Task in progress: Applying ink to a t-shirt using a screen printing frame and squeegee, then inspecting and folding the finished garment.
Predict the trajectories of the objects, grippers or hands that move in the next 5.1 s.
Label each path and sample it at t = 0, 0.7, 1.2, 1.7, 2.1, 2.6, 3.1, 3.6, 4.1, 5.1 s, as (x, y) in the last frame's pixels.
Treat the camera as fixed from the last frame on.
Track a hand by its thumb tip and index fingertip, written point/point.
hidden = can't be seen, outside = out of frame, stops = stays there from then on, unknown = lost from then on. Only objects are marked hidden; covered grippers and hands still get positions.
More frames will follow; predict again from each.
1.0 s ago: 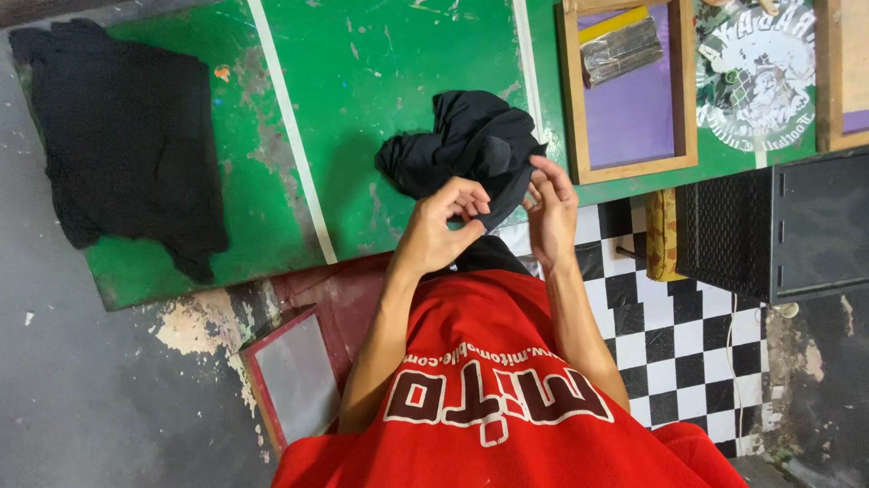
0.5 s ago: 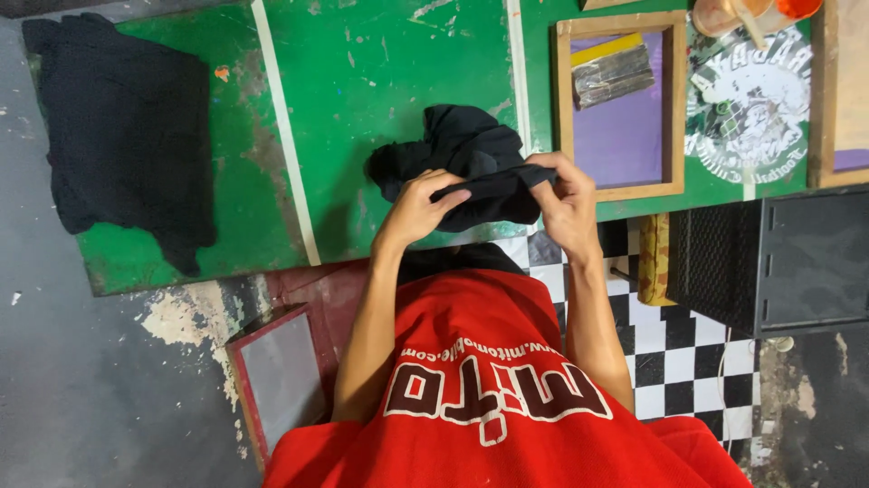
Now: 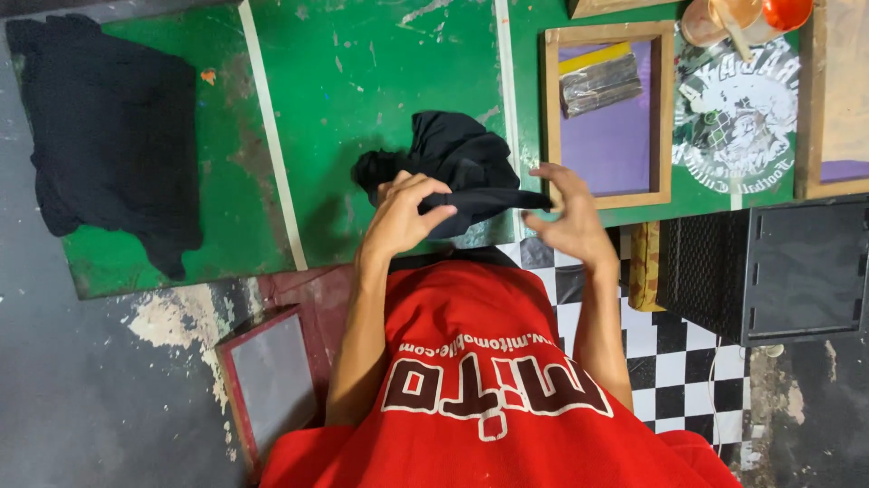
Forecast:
black t-shirt: (455, 174) (443, 167) (423, 170) (420, 177) (412, 182) (411, 202) (394, 250) (408, 308) (419, 288) (431, 293)
left hand: (451, 212)/(445, 197) (434, 219)/(433, 207) (386, 211)/(389, 202) (392, 213)/(390, 198) (381, 229)/(376, 202) (363, 273)/(366, 228) (354, 315)/(349, 309) (336, 416)/(339, 378) (396, 355)/(399, 290) (368, 363)/(373, 349)
right hand: (526, 212)/(531, 173) (444, 224)/(447, 212) (440, 242)/(441, 231) (399, 225)/(399, 200) (383, 236)/(391, 230) (370, 288)/(367, 264) (404, 306)/(411, 298) (461, 317)/(460, 315) (452, 350)/(463, 344) (456, 330)/(467, 318)

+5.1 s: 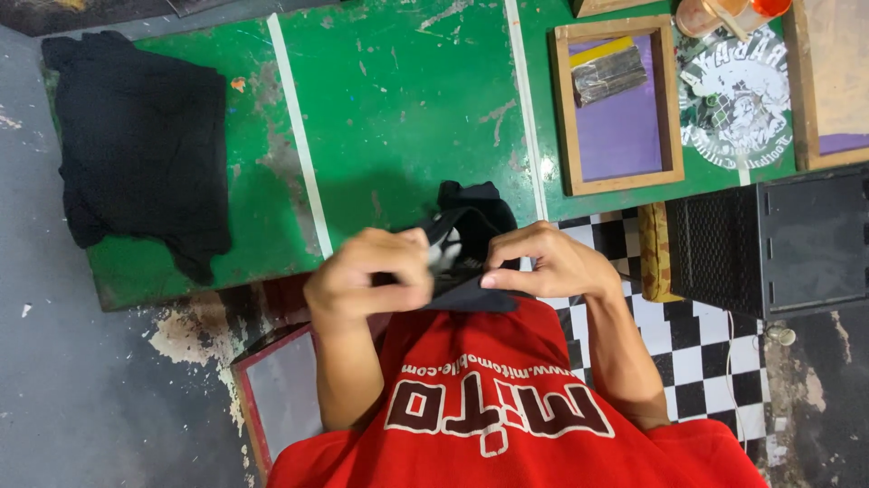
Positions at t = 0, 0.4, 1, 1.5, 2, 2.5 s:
black t-shirt: (466, 247) (441, 217) (440, 217) (448, 251) (493, 266) (501, 265)
left hand: (413, 306)/(415, 297) (381, 200)/(389, 166) (396, 209)/(395, 196) (381, 262)/(384, 253) (386, 297)/(396, 269) (363, 295)/(346, 276)
right hand: (487, 284)/(496, 277) (523, 207)/(528, 180) (504, 200)/(511, 202) (529, 258)/(532, 239) (613, 253)/(608, 231) (652, 224)/(650, 208)

